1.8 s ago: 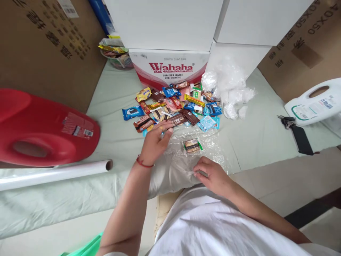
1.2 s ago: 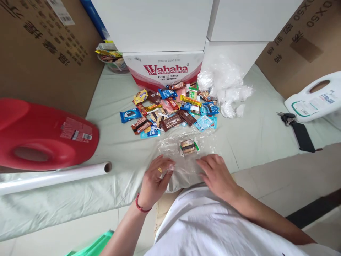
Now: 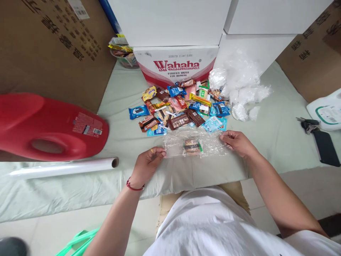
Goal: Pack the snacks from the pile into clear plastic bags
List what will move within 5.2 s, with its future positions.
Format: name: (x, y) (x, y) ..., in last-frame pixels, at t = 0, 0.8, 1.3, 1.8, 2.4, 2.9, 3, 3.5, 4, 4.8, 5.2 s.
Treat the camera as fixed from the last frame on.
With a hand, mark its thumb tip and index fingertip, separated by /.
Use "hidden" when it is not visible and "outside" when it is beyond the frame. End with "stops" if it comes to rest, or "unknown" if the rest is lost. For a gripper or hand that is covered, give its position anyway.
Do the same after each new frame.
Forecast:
small stack of green and brown snack packets: (193, 146) (197, 147) (196, 149) (194, 148) (193, 149) (195, 151) (195, 151) (193, 153) (192, 153) (197, 154) (205, 156)
clear plastic wrap sheet: (195, 145) (202, 146) (200, 147) (199, 148) (196, 146) (199, 149) (200, 150) (199, 153) (197, 154) (208, 154) (214, 158)
left hand: (166, 152)/(165, 152) (196, 153)/(202, 147) (195, 155)/(200, 148) (192, 150)/(190, 141) (185, 149)/(189, 141) (188, 150)/(190, 142) (188, 150)/(191, 143) (186, 153)/(190, 148) (176, 127)/(172, 125) (194, 149)/(196, 148) (203, 161)/(204, 148)
right hand: (219, 136)/(221, 139) (188, 129)/(187, 125) (194, 136)/(193, 135) (189, 134)/(184, 125) (195, 129)/(192, 119) (190, 135)/(189, 136) (192, 136)/(190, 137) (191, 159)/(187, 147) (197, 160)/(185, 157) (199, 163)/(189, 163) (228, 137)/(225, 137)

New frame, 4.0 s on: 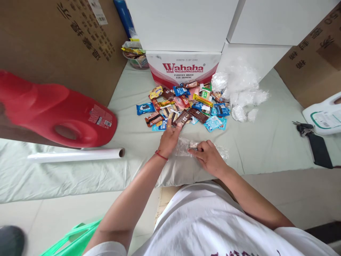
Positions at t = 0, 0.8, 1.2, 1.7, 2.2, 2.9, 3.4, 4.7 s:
small stack of green and brown snack packets: (193, 148) (198, 148) (205, 150) (207, 152) (201, 148) (199, 147) (199, 148) (283, 122)
clear plastic wrap sheet: (197, 149) (209, 148) (215, 153) (212, 153) (202, 146) (200, 146) (199, 149) (283, 122)
left hand: (180, 123)/(175, 121) (195, 143)/(197, 143) (202, 155)/(204, 143) (202, 156)/(205, 144) (200, 156)/(203, 150) (193, 147)/(201, 139) (193, 142)/(197, 140) unknown
right hand: (197, 154)/(186, 151) (199, 157)/(190, 156) (227, 135)/(224, 135) (216, 155)/(218, 151) (199, 135)/(201, 138) (196, 157)/(188, 149) (200, 155)/(195, 142) (283, 123)/(284, 125)

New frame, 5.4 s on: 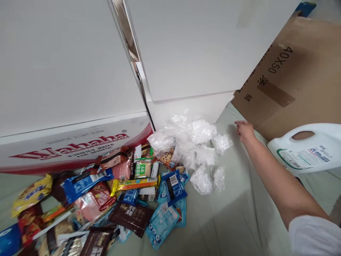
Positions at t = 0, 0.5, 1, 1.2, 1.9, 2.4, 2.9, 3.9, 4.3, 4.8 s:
small stack of green and brown snack packets: (239, 127) (231, 103) stops
clear plastic wrap sheet: (239, 127) (231, 103) stops
clear plastic wrap sheet: (219, 178) (219, 178) (222, 178) (232, 186) outside outside outside outside outside outside
right hand: (234, 119)/(234, 122) (255, 169)/(253, 172) (219, 188)/(224, 183) (234, 201)/(234, 196) outside outside outside outside outside outside

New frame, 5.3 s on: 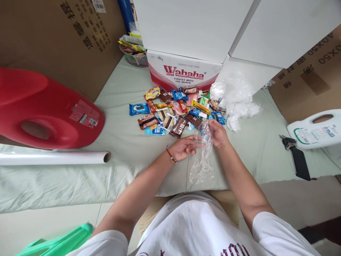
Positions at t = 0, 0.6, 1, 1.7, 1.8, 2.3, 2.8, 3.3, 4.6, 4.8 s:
clear plastic wrap sheet: (202, 155) (201, 151) (202, 153) (209, 165) (212, 166) (208, 165) (200, 166) (197, 165) (186, 165) (194, 169)
left hand: (198, 144)/(200, 140) (204, 142)/(196, 144) (204, 147)/(196, 150) (202, 150)/(198, 153) (206, 159)/(199, 160) (187, 156)/(176, 157) (182, 165)/(171, 160) (162, 168)/(156, 166) (145, 157)/(135, 153) (183, 163)/(189, 161)
right hand: (208, 122)/(209, 124) (210, 125)/(214, 120) (208, 148)/(210, 147) (225, 152)/(226, 155) (227, 151)/(228, 154) (224, 153)/(223, 156) (216, 154)/(218, 150) (221, 144)/(218, 143) (197, 137)/(197, 139) (185, 138)/(185, 135)

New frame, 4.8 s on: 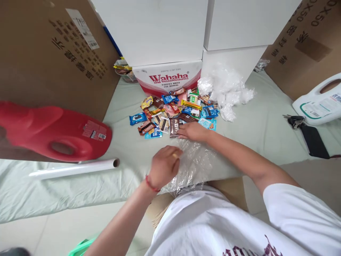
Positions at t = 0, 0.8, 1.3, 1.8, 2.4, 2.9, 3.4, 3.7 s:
brown snack packet with white lettering: (174, 127) (174, 127) (174, 127) (171, 128) (185, 119) (196, 127) (197, 144) (182, 156)
dark brown snack packet: (188, 119) (188, 119) (188, 119) (188, 119) (185, 118) (195, 125) (197, 143) (183, 154)
left hand: (177, 159)/(183, 156) (166, 156)/(162, 147) (169, 152)/(168, 142) (168, 150)/(169, 139) (169, 150)/(169, 140) (173, 144)/(173, 135) (170, 146)/(172, 137) (171, 149)/(172, 137)
right hand: (179, 137)/(180, 134) (225, 161)/(217, 154) (227, 156)/(220, 155) (173, 129)/(166, 129) (188, 124)/(189, 116) (194, 135)/(196, 127) (201, 151)/(199, 142) (188, 160)/(186, 151)

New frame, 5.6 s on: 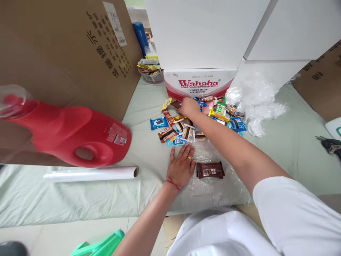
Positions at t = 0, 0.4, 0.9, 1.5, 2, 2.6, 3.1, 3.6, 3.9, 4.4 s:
clear plastic wrap sheet: (210, 179) (215, 178) (215, 179) (212, 178) (217, 167) (219, 168) (215, 175) (214, 169) (212, 168) (220, 166)
dark brown snack packet: (176, 105) (206, 135) (208, 169) (209, 169) (217, 168) stops
left hand: (195, 160)/(195, 148) (195, 160)/(196, 148) (195, 160)/(196, 147) (194, 159)/(195, 147) (184, 198)/(197, 189) (217, 194)/(212, 163) (186, 181)/(187, 182) (186, 176)/(184, 178) (181, 169)/(181, 172) (223, 197)/(230, 191)
right hand: (178, 111)/(181, 106) (211, 145)/(208, 132) (212, 179)/(206, 160) (211, 178)/(205, 160) (240, 211)/(244, 191) (236, 189)/(229, 187) (242, 194)/(232, 194) (235, 166)/(232, 166) (235, 161)/(233, 161) (235, 159)/(233, 160)

